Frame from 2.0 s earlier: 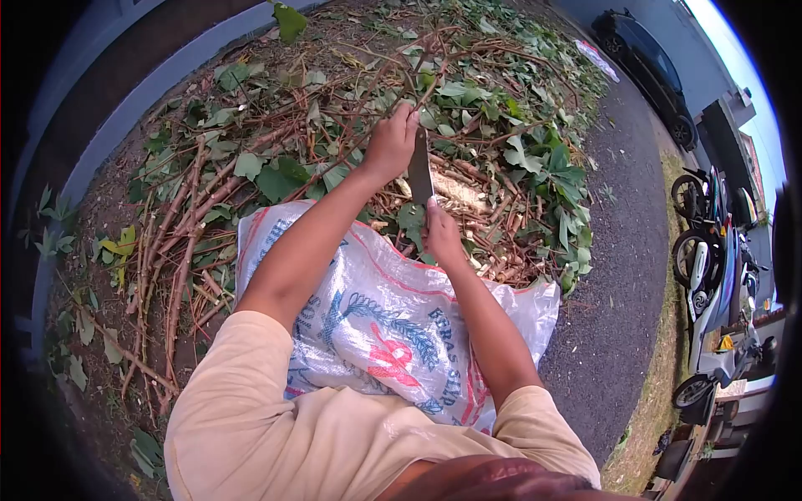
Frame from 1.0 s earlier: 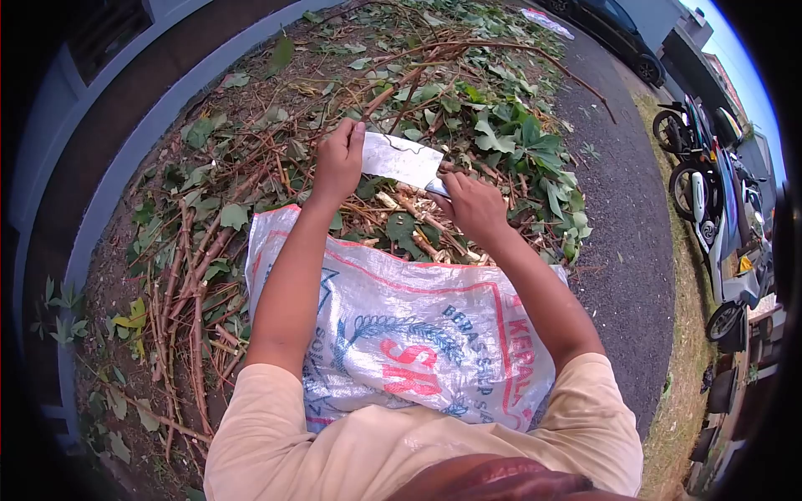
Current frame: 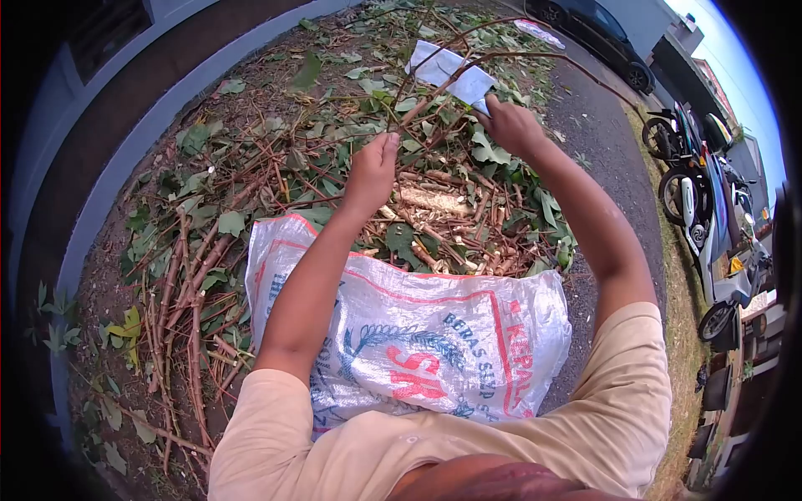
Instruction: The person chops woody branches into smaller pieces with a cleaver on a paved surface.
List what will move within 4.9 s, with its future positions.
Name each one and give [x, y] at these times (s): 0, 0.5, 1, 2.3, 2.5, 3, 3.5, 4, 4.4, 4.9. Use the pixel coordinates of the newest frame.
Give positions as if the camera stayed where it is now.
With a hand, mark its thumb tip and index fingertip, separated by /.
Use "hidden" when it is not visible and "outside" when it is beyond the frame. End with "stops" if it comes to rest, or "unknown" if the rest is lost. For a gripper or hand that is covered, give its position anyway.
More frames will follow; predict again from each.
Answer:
steel cleaver: [452, 76] [426, 198] [492, 196] [492, 170] [443, 196] [590, 55] [500, 194] [520, 200] [541, 212] [540, 210]
long forked woody branch: [441, 88] [428, 86] [361, 72] outside outside outside outside outside [554, 67] [564, 206]
left hand: [393, 135]/[387, 153] [367, 134]/[364, 154] outside/[340, 24] unknown
right hand: [477, 113]/[493, 110] [452, 233]/[465, 226] [494, 212]/[487, 230] [504, 232]/[513, 224] [506, 247]/[520, 218] [605, 109]/[609, 120] [499, 208]/[490, 224] [513, 210]/[504, 223] [543, 210]/[522, 221] [552, 214]/[528, 219]

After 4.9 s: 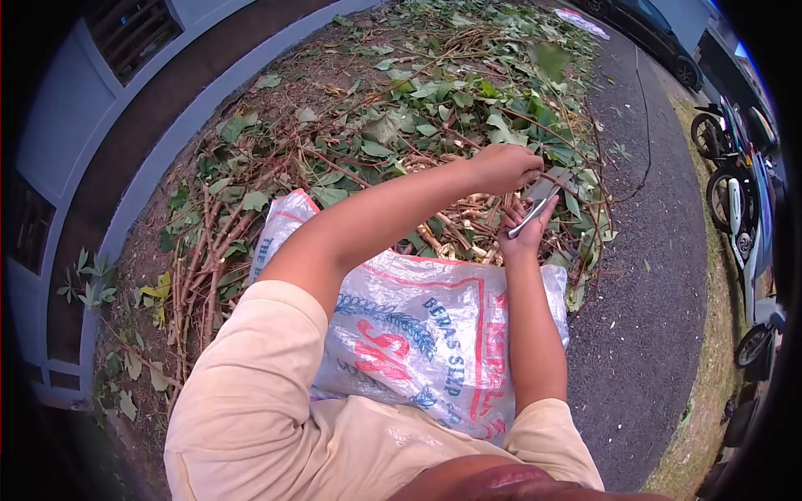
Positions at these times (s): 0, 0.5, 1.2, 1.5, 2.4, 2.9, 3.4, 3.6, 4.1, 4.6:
steel cleaver: [544, 192] [529, 195] [519, 192] [522, 191] [526, 192] [528, 192] [535, 198] [541, 200] [529, 194] [544, 174]
long forked woody branch: [566, 185] [540, 195] [534, 188] [537, 197] [583, 216] [609, 60] outside outside [231, 77] [306, 13]
left hand: [536, 175]/[535, 170] [363, 116]/[352, 101] [233, 77]/[228, 80] [252, 108]/[241, 101] [550, 218]/[570, 204] [586, 79]/[580, 72] outside [243, 2]/outside [225, 80]/[230, 80] [293, 45]/[291, 35]
right hand: [558, 197]/[529, 202] [538, 198]/[519, 204] [519, 201]/[511, 208] [507, 203]/[504, 209] [505, 205]/[504, 197] [500, 197]/[498, 208] [516, 197]/[514, 201] [519, 199]/[517, 204] [511, 198]/[509, 202] [527, 188]/[516, 195]

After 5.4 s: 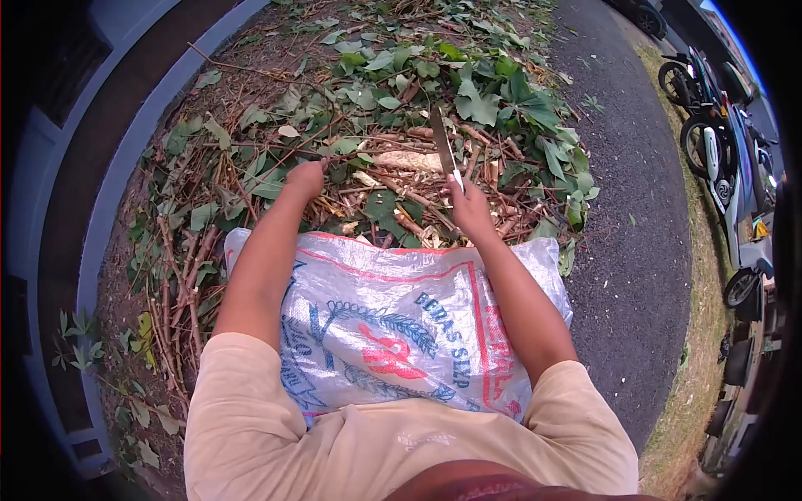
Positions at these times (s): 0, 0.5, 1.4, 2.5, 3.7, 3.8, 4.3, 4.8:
steel cleaver: [442, 142] [429, 168] [424, 133] [406, 172] [415, 165] [414, 158] [422, 127] [411, 125]
long forked woody branch: [336, 159] [337, 159] [352, 153] [367, 148] [354, 162] [350, 162] [357, 154] [355, 154]
left hand: [317, 174]/[323, 165] [316, 172]/[326, 162] [340, 169]/[349, 155] [366, 171]/[363, 160] [354, 204]/[337, 189] [350, 208]/[337, 192] [361, 193]/[350, 171] [357, 200]/[353, 169]
right hand: [452, 178]/[450, 191] [440, 192]/[445, 209] [437, 174]/[438, 182] [415, 193]/[424, 205] [423, 183]/[425, 200] [422, 183]/[421, 204] [430, 172]/[431, 180] [424, 171]/[425, 179]

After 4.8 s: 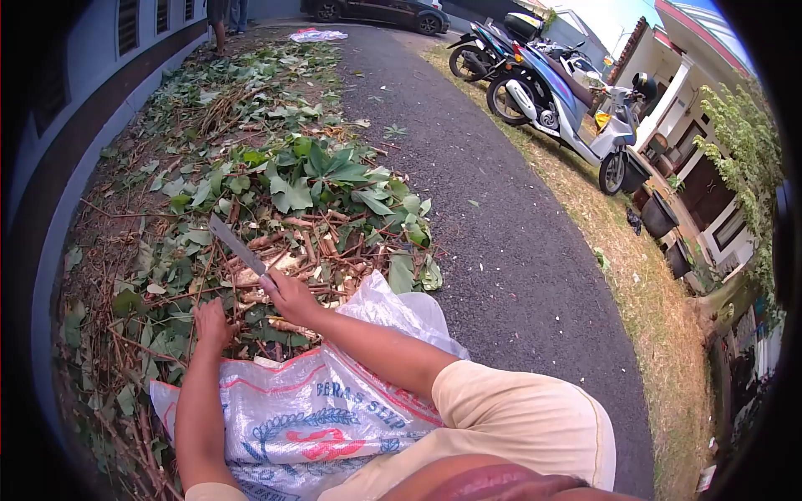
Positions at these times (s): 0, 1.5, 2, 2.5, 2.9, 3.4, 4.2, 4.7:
steel cleaver: [238, 247] [255, 273] [254, 277] [243, 229] [247, 265] [279, 292] [273, 277] [266, 280]
long forked woody branch: [213, 291] [207, 292] [204, 295] [195, 286] [190, 283] [179, 295] [194, 284] [201, 288]
left hand: [235, 329]/[218, 304] [234, 329]/[224, 308] [237, 331]/[225, 309] [230, 313]/[216, 299] [220, 312]/[206, 295] [180, 305]/[172, 288] [207, 317]/[200, 287] [215, 314]/[207, 294]
right hand: [265, 280]/[271, 284] [270, 289]/[276, 304] [272, 285]/[273, 300] [260, 275]/[263, 282] [265, 289]/[271, 302] [292, 298]/[305, 295] [296, 287]/[304, 299] [284, 292]/[293, 304]

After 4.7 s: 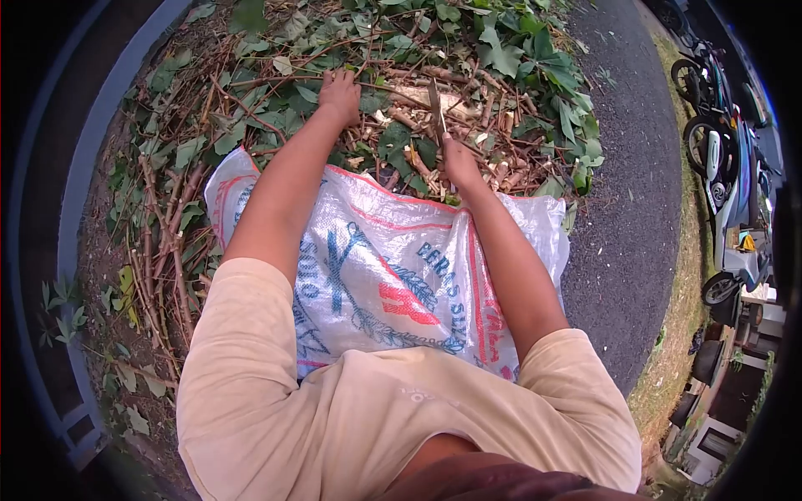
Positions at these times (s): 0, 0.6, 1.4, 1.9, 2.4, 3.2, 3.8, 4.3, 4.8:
steel cleaver: [437, 110] [444, 107] [450, 86] [446, 103] [481, 59] [462, 101] [473, 64] [465, 90] [449, 101]
long forked woody branch: [351, 78] [357, 77] [357, 76] [346, 80] [356, 88] [334, 73] [358, 70] [357, 72] [374, 86]
left hand: [351, 109]/[353, 87] [358, 107]/[355, 84] [363, 111]/[361, 86] [363, 112]/[361, 87] [390, 114]/[380, 92] [339, 86]/[323, 83] [353, 81]/[348, 77] [361, 88]/[353, 85] [368, 101]/[377, 90]
right hand: [449, 133]/[447, 150] [448, 134]/[443, 152] [457, 124]/[447, 142] [461, 125]/[454, 148] [502, 104]/[499, 126] [478, 113]/[469, 136] [484, 102]/[476, 124] [474, 116]/[475, 133] [468, 124]/[468, 137]

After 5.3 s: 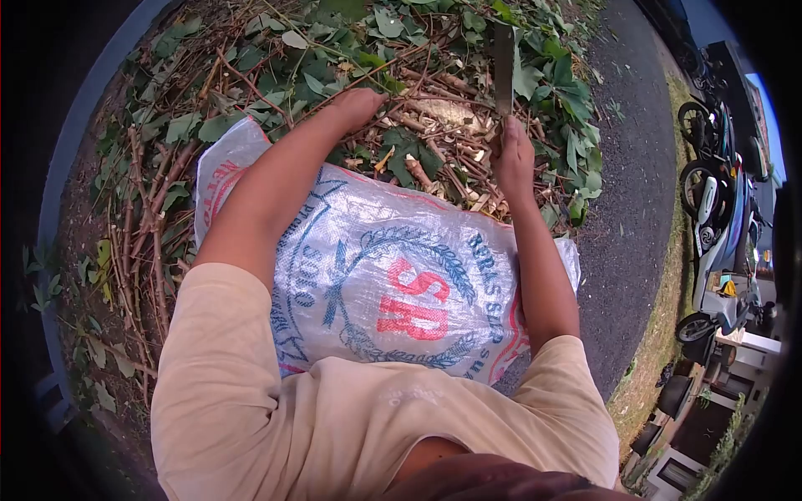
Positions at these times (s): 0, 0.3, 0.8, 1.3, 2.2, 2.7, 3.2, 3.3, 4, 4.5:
steel cleaver: [504, 71] [458, 118] [522, 68] [485, 111] [463, 102] [459, 116] [477, 105] [481, 102] [502, 93] [575, 104]
long forked woody branch: [376, 83] [380, 85] [377, 89] [379, 86] [380, 86] [366, 75] outside hidden hidden [392, 77]
left hand: [372, 105]/[379, 102] [376, 106]/[385, 101] [375, 107]/[375, 108] [372, 109]/[384, 104] [385, 113]/[382, 109] [363, 99]/[361, 83] outside unknown
right hand: [510, 124]/[496, 141] [470, 137]/[465, 162] [515, 123]/[496, 138] [504, 131]/[485, 145] [482, 134]/[474, 154] [474, 141]/[473, 157] [490, 132]/[479, 154] [492, 130]/[480, 152] [511, 123]/[493, 137] [563, 133]/[539, 136]

